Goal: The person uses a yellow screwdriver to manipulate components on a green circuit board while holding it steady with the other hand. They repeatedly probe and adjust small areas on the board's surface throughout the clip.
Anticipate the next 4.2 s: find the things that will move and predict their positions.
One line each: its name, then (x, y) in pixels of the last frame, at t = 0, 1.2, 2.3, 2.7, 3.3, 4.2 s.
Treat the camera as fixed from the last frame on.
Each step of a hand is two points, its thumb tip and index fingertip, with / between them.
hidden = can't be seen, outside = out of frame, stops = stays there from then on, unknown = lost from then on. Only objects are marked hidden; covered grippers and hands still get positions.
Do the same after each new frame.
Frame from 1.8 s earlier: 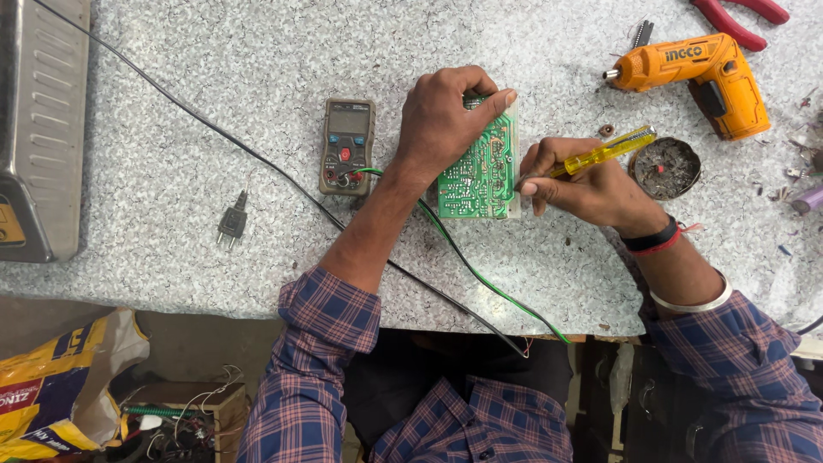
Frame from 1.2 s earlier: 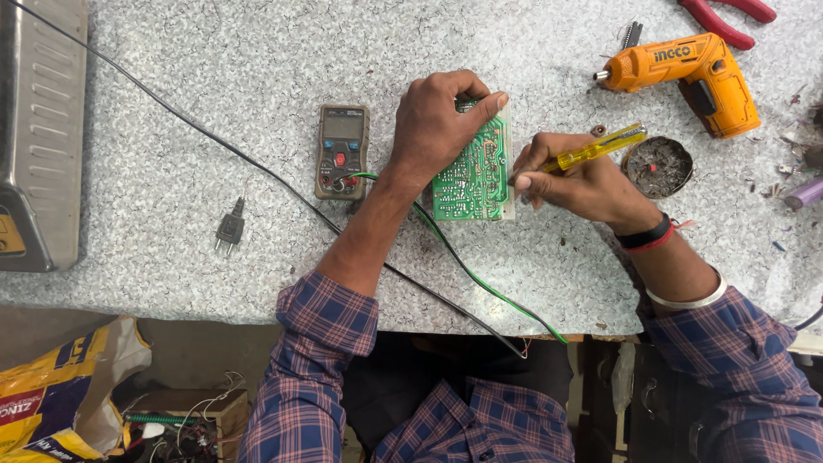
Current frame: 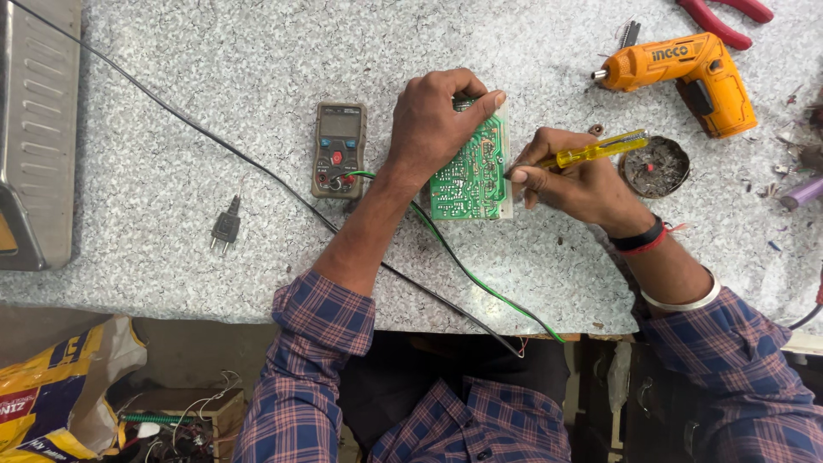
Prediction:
yellow screwdriver: (576, 157) (651, 350) (702, 325) (717, 261) (730, 214) (652, 190)
green circuit board: (469, 163) (453, 306) (465, 312) (485, 244) (524, 226) (452, 207)
left hand: (506, 95)/(485, 103) (509, 208)/(474, 207) (539, 194)/(501, 184) (555, 128)/(518, 128) (595, 123)/(556, 123) (515, 82)/(483, 93)
right hand: (519, 175)/(529, 177) (540, 395)/(554, 382) (570, 364)/(577, 362) (587, 302)/(601, 295) (618, 247)/(622, 248) (538, 220)/(539, 224)

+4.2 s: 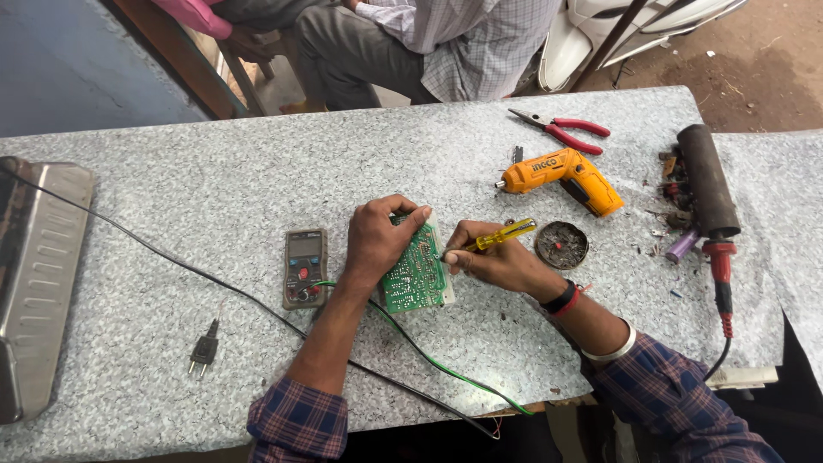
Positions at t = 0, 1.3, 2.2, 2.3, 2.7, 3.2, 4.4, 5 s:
yellow screwdriver: (487, 242) (485, 264) (489, 271) (489, 276) (485, 287) (494, 288) (491, 283) (491, 279)
green circuit board: (414, 264) (404, 289) (409, 292) stops
left hand: (429, 210)/(419, 215) (422, 232)/(411, 234) (427, 236)/(416, 237) stops
right hand: (449, 260)/(452, 264) (442, 284)/(448, 288) (448, 296)/(452, 298) (446, 303)/(452, 305) (450, 323)/(457, 324) (452, 303)/(452, 296) (458, 283)/(448, 304) (457, 278)/(447, 298)

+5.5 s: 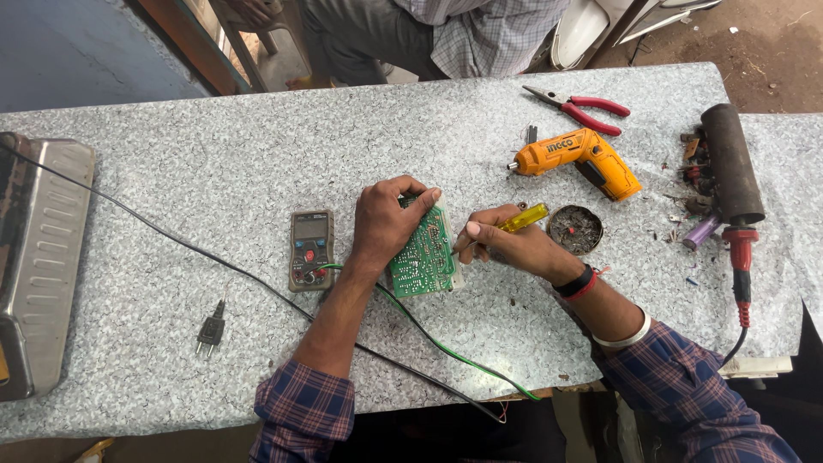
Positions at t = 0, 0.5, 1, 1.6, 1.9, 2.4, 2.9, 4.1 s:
yellow screwdriver: (503, 230) (502, 227) (498, 220) (496, 218) (494, 212) (493, 212) (489, 210) (487, 208)
green circuit board: (420, 250) (421, 246) (418, 239) (415, 233) (415, 232) (414, 232) hidden (408, 228)
left hand: (438, 192)/(427, 196) (438, 190)/(427, 194) (436, 182)/(426, 186) (432, 176)/(423, 181) stops
right hand: (470, 226)/(460, 251) (469, 225)/(459, 249) (466, 219)/(459, 242) (462, 216)/(458, 243) (462, 211)/(455, 236) (460, 209)/(452, 234) (456, 210)/(450, 235) (453, 207)/(447, 230)

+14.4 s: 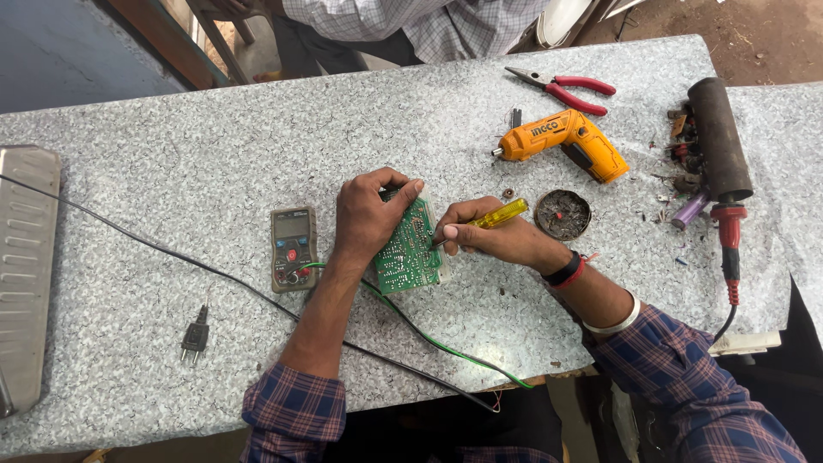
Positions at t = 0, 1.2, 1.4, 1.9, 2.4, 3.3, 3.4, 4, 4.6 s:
yellow screwdriver: (481, 223) (480, 222) (480, 222) (481, 221) (483, 221) (483, 219) (485, 218) (475, 212) (487, 190)
green circuit board: (406, 243) (407, 243) (407, 242) (408, 242) (409, 240) (410, 239) (410, 239) (404, 234) (421, 217)
left hand: (421, 183)/(410, 188) (420, 183)/(411, 188) (421, 183)/(411, 187) (422, 182)/(412, 186) (423, 182)/(412, 185) (424, 180)/(413, 184) (424, 180)/(413, 185) (419, 175)/(409, 175) (425, 175)/(414, 143)
right hand: (447, 231)/(439, 243) (447, 230)/(439, 243) (446, 230)/(439, 243) (448, 228)/(441, 242) (449, 228)/(441, 242) (449, 226)/(442, 240) (449, 226)/(443, 240) (443, 216)/(435, 232) (456, 186)/(447, 204)

